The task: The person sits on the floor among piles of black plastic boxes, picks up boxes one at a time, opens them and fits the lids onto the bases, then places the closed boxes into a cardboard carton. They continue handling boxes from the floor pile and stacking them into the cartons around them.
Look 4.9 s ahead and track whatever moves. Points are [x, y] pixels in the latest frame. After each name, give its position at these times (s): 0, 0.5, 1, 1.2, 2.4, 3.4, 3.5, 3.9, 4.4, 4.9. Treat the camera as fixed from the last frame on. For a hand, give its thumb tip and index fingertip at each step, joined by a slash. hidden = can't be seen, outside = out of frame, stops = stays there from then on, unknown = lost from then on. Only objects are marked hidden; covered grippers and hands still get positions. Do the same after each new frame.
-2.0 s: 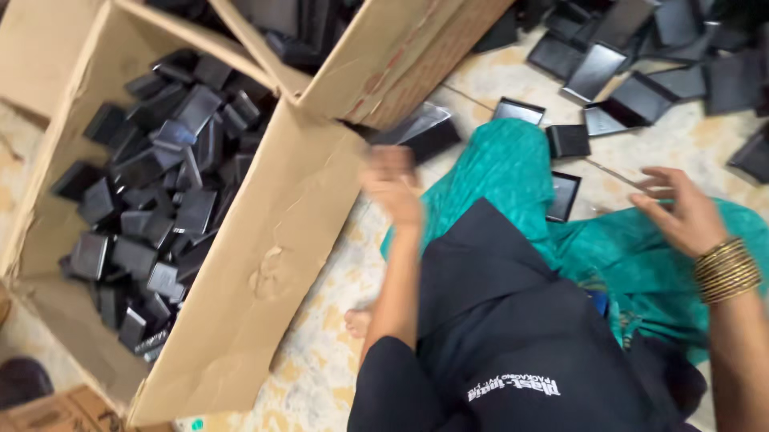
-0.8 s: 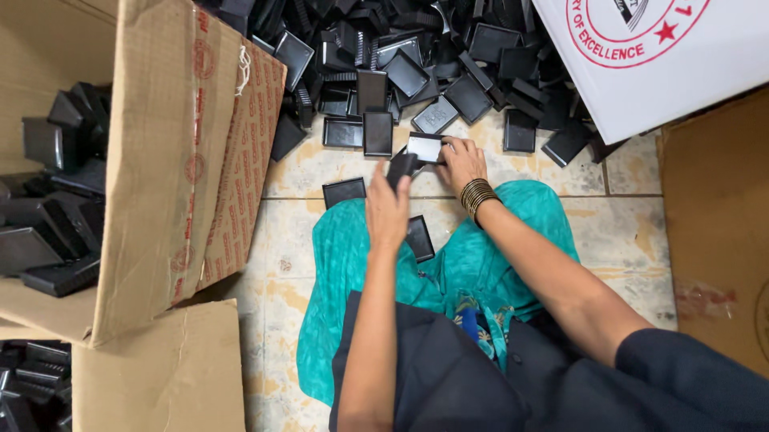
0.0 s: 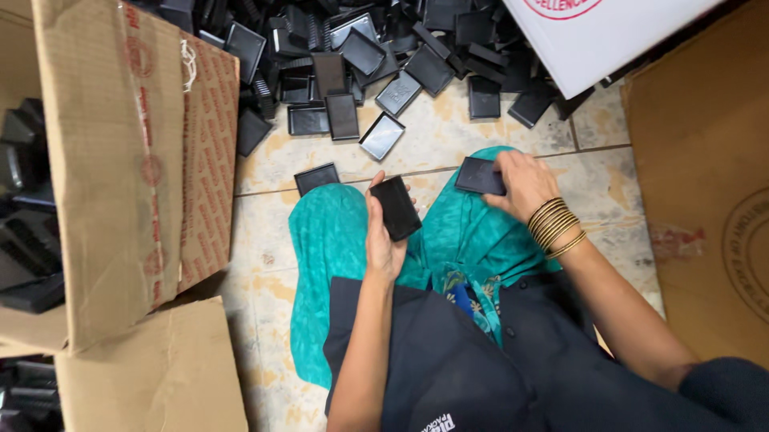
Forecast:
black plastic box lid: [481, 176] [403, 193] [398, 195] [399, 199] hidden hidden hidden hidden hidden hidden
black plastic box base: hidden hidden hidden hidden hidden [376, 166] [387, 164] [404, 192] [458, 228] [451, 204]
black plastic box lid: [483, 97] [483, 97] [483, 97] [483, 97] [447, 103] [440, 137] [435, 138] [424, 143] [408, 140] [411, 121]
left hand: [369, 199]/[379, 173] [376, 192]/[381, 167] [374, 193]/[380, 166] [367, 194]/[387, 178] [408, 200]/[385, 200] [397, 184]/[378, 146] [402, 183]/[372, 140] [344, 188]/[365, 155] [402, 193]/[433, 188] [433, 184]/[441, 176]
right hand: [483, 197]/[498, 168] [403, 216]/[418, 188] [401, 218]/[407, 172] [411, 220]/[412, 188] [446, 129]/[456, 105] [436, 165]/[454, 118] [433, 162]/[445, 116] [428, 166]/[430, 119] [419, 162]/[419, 124] [431, 134]/[413, 106]

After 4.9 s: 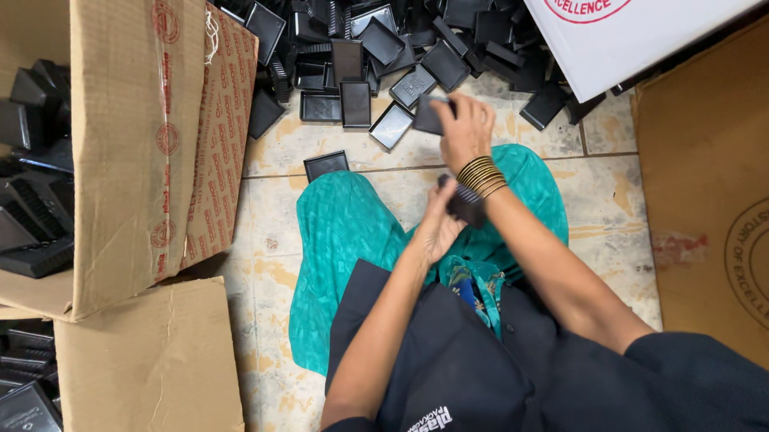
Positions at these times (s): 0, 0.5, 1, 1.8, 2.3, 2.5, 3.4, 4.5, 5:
black plastic box base: [463, 203] [407, 183] [407, 184] [381, 227] hidden hidden hidden hidden hidden
black plastic box lid: [433, 115] [421, 136] [414, 178] [391, 219] hidden hidden hidden hidden hidden
black plastic box lid: hidden hidden hidden hidden hidden [474, 60] [464, 125] [406, 153] [404, 153]
black plastic box half: hidden hidden hidden hidden hidden [510, 74] [495, 86] stops
left hand: [450, 180]/[456, 173] [370, 170]/[386, 143] [377, 173]/[390, 146] [364, 226]/[354, 226] unknown
right hand: [448, 131]/[434, 102] [429, 166]/[437, 126] [411, 211]/[417, 161] [429, 203]/[419, 183] [457, 79]/[466, 48] [454, 103]/[458, 82] [460, 130]/[474, 120] [403, 176]/[411, 126] [400, 176]/[408, 129]

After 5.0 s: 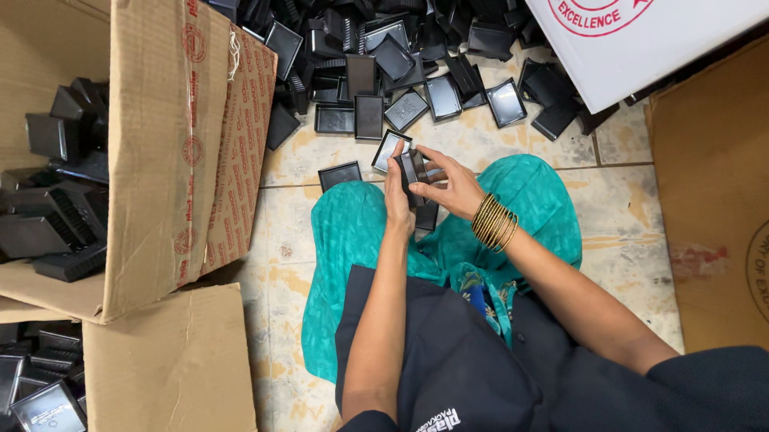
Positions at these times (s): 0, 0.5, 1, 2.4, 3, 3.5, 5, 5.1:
black plastic box base: [405, 178] [410, 175] [418, 184] [391, 152] [387, 183] [387, 180] hidden hidden
black plastic box lid: [442, 96] [442, 96] [442, 96] [442, 96] [444, 94] [448, 133] hidden hidden
left hand: [387, 160]/[401, 140] [390, 160]/[402, 140] [378, 163]/[399, 163] [403, 167]/[365, 160] [352, 168]/[363, 152] [355, 166]/[371, 151] unknown
right hand: [413, 190]/[421, 145] [416, 190]/[424, 145] [425, 203]/[430, 173] [429, 175]/[430, 173] [426, 125]/[434, 105] [473, 112]/[466, 120] unknown

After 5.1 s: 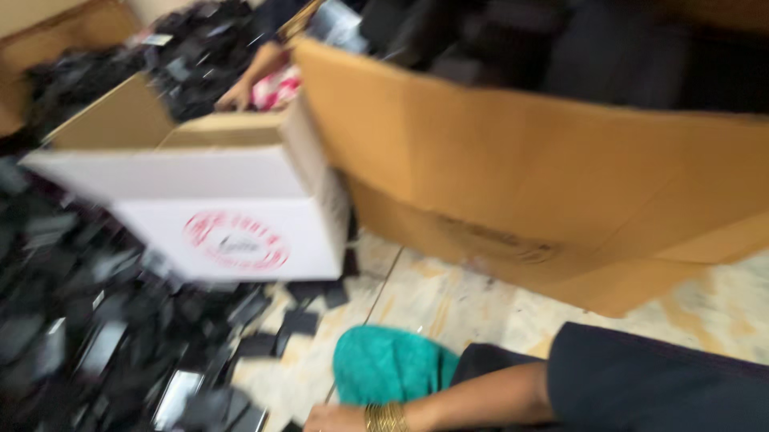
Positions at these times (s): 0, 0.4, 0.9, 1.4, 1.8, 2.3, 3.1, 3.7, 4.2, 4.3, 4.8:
black plastic box lid: hidden [293, 431] outside outside outside outside outside outside outside outside [282, 405]
left hand: [301, 400]/[285, 402] outside outside outside outside outside outside outside outside outside outside
right hand: outside outside/[297, 418] outside outside outside outside/[320, 431] [333, 430]/[311, 423] [291, 428]/[285, 426] outside outside [294, 426]/[281, 399]

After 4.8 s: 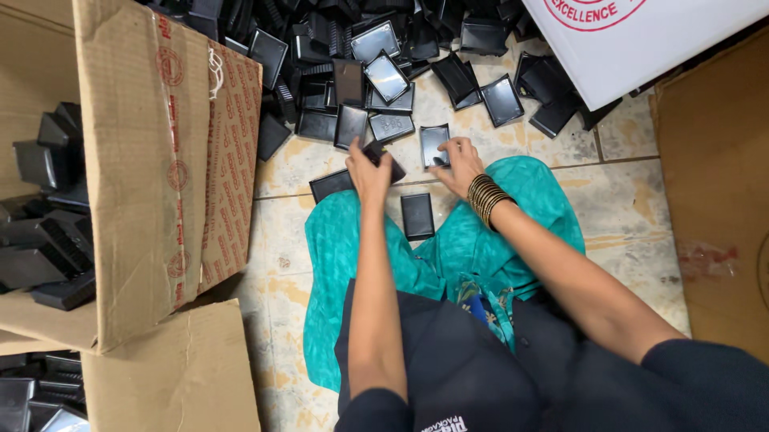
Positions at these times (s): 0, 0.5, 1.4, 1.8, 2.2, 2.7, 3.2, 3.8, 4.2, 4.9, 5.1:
black plastic box lid: [435, 146] [414, 159] [437, 145] [420, 141] [389, 187] [387, 192] [403, 189] [253, 226] hidden hidden hidden
black plastic box base: [384, 162] [378, 205] [377, 197] [375, 195] [378, 197] [378, 200] [401, 194] [255, 230] hidden hidden hidden
black plastic box lid: [417, 216] [417, 216] [417, 216] [417, 216] [417, 216] [417, 216] [417, 216] [413, 212] [414, 201] [490, 157] [494, 157]
left hand: [390, 151]/[355, 130] [355, 191]/[372, 178] [339, 169]/[370, 160] [346, 176]/[361, 155] [356, 186]/[368, 164] [355, 186]/[368, 165] [365, 171]/[391, 165] [216, 245]/[237, 241] [126, 374]/[105, 355] [385, 171]/[362, 151] [364, 129]/[358, 119]
right hand: [426, 168]/[437, 141] [428, 147]/[434, 133] [423, 163]/[438, 121] [412, 166]/[423, 128] [393, 215]/[394, 170] [393, 222]/[393, 176] [408, 206]/[405, 180] [417, 237]/[394, 213] [411, 222]/[401, 180] [473, 176]/[483, 142] [481, 171]/[491, 144]

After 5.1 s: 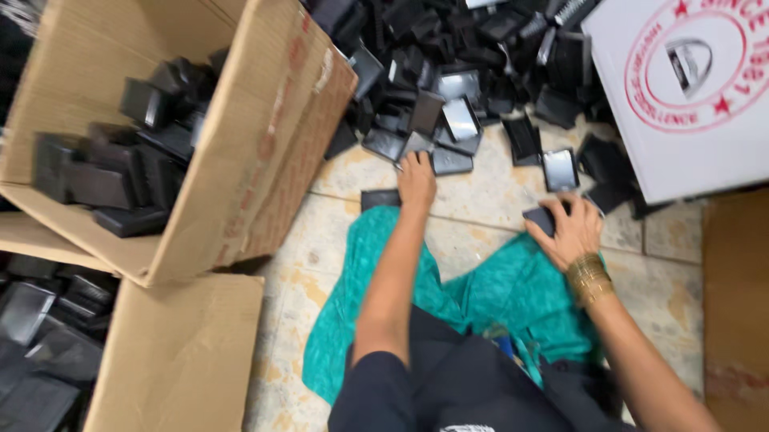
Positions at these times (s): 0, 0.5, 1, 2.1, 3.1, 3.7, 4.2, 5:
black plastic box lid: [542, 220] [545, 223] [551, 252] [450, 247] [442, 252] [435, 288] [397, 263] hidden
black plastic box base: [416, 149] [414, 170] [394, 259] [418, 254] [421, 253] [426, 287] [389, 262] hidden
left hand: [427, 159]/[426, 149] [420, 181]/[415, 165] [373, 240]/[374, 222] [408, 251]/[410, 219] [411, 253]/[410, 222] [391, 250]/[404, 270] [384, 262]/[367, 255] [421, 124]/[402, 98]
right hand: [527, 229]/[543, 207] [549, 219]/[551, 203] [553, 262]/[557, 225] [439, 276]/[452, 223] [433, 287]/[445, 233] [435, 304]/[436, 279] [478, 276]/[471, 243] [518, 236]/[521, 235]

